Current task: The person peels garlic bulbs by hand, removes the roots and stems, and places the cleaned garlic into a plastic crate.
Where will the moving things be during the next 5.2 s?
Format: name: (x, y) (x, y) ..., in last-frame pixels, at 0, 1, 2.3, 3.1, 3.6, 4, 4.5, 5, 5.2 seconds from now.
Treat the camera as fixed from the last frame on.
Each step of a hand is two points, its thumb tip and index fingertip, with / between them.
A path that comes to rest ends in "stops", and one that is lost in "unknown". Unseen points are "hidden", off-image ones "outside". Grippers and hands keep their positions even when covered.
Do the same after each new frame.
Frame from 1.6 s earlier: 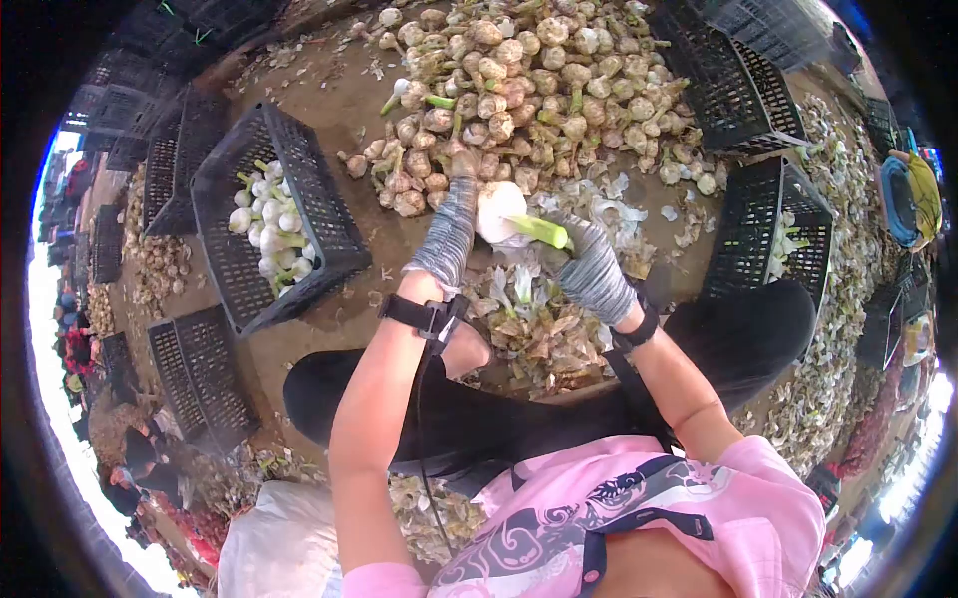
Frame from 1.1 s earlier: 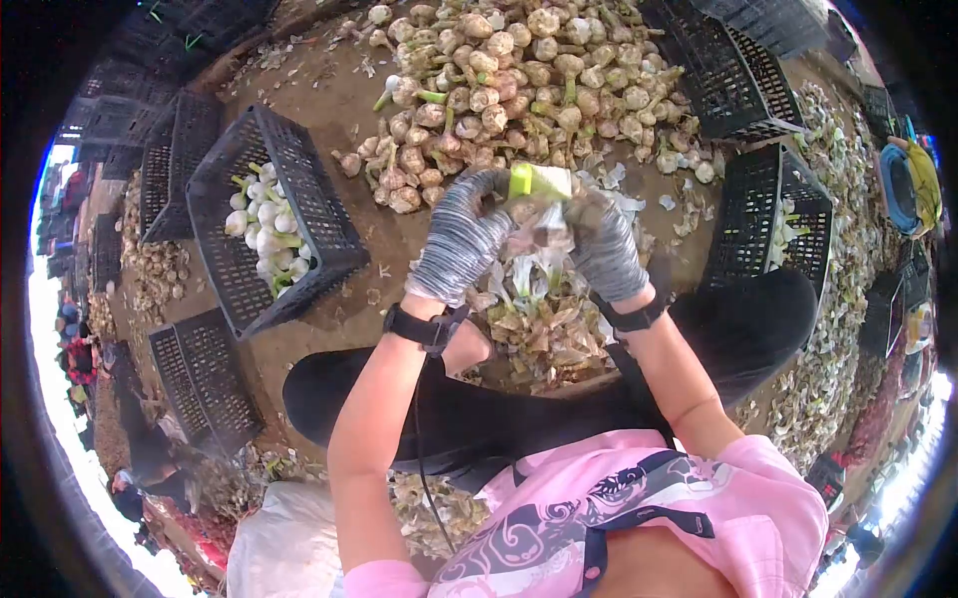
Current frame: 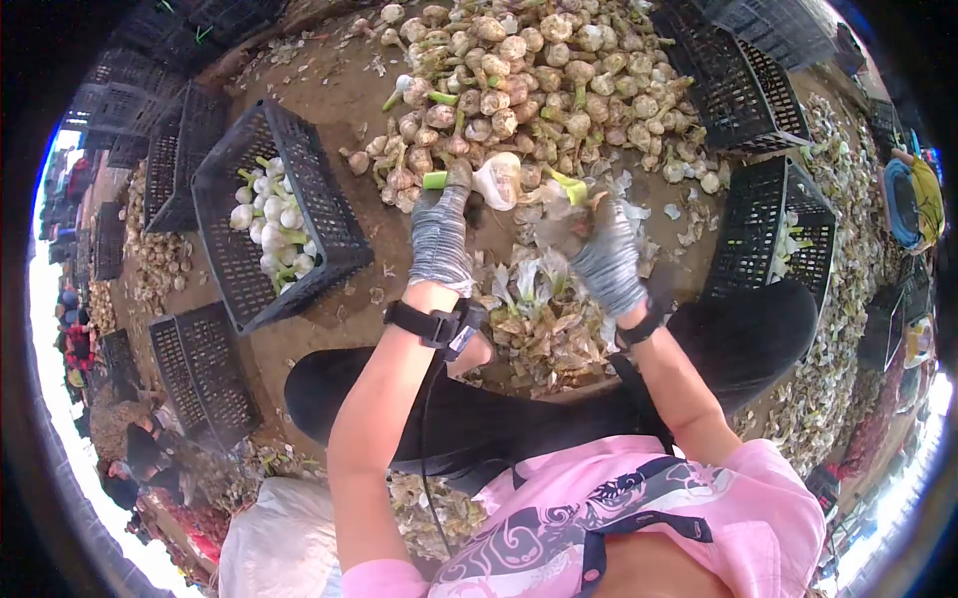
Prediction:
garlic bulb with green stem: (495, 181) (463, 200) hidden hidden hidden hidden hidden hidden hidden
garlic bulb with green stem: hidden hidden (524, 182) (530, 197) (524, 217) (530, 215) (523, 209) (512, 195) (515, 193)
left hand: (464, 166)/(471, 179) (438, 182)/(466, 177) (427, 183)/(414, 169) (533, 217)/(518, 171) (491, 180)/(497, 188) (528, 211)/(524, 194) (492, 196)/(509, 179) (493, 190)/(513, 179) (487, 190)/(500, 189)
right hand: (542, 237)/(571, 198) (543, 218)/(536, 182) (507, 188)/(506, 195) (564, 198)/(557, 183) (566, 234)/(553, 209) (569, 205)/(556, 197) (577, 254)/(556, 232) (545, 227)/(556, 184) (617, 187)/(608, 163)

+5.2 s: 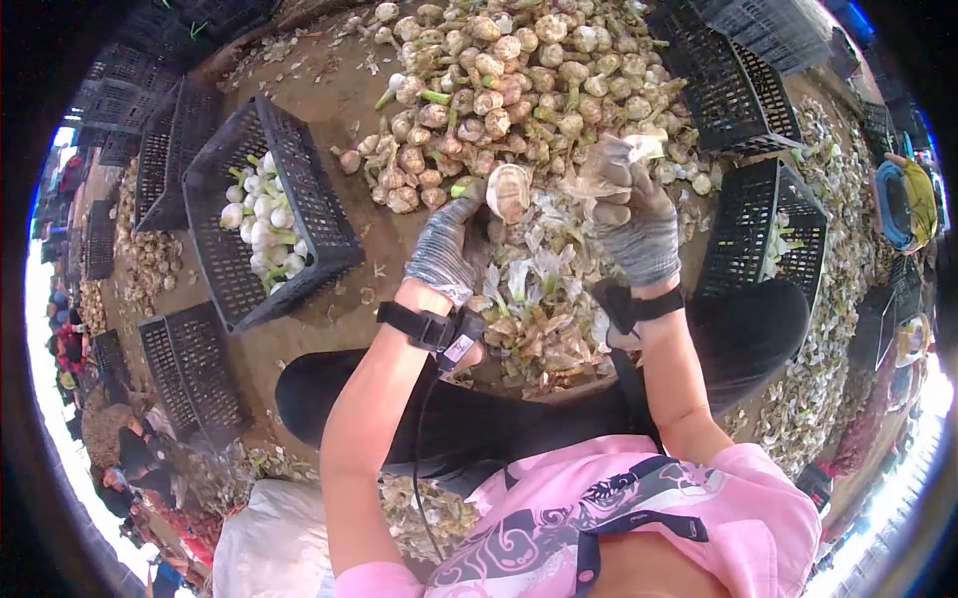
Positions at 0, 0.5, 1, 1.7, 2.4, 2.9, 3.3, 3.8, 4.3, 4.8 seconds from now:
garlic bulb with green stem: (507, 193) (504, 212) (510, 223) (474, 222) (232, 245) (229, 216) stops
garlic bulb with thick green stem: hidden hidden hidden hidden hidden (475, 186) (464, 180) (499, 180) (488, 185) (484, 191)
left hand: (482, 190)/(495, 189) (483, 176)/(487, 187) (498, 187)/(497, 200) (446, 183)/(461, 181) (215, 231)/(233, 205) (354, 182)/(373, 174) (468, 208)/(429, 159) (518, 215)/(487, 159) (469, 178)/(488, 170) (471, 178)/(494, 195)
right hand: (612, 187)/(603, 164) (563, 203)/(563, 191) (547, 219)/(540, 201) (560, 214)/(562, 184) (512, 223)/(516, 215) (476, 194)/(480, 191) (492, 184)/(486, 177) (533, 168)/(526, 161) (532, 196)/(526, 184) (538, 217)/(531, 196)

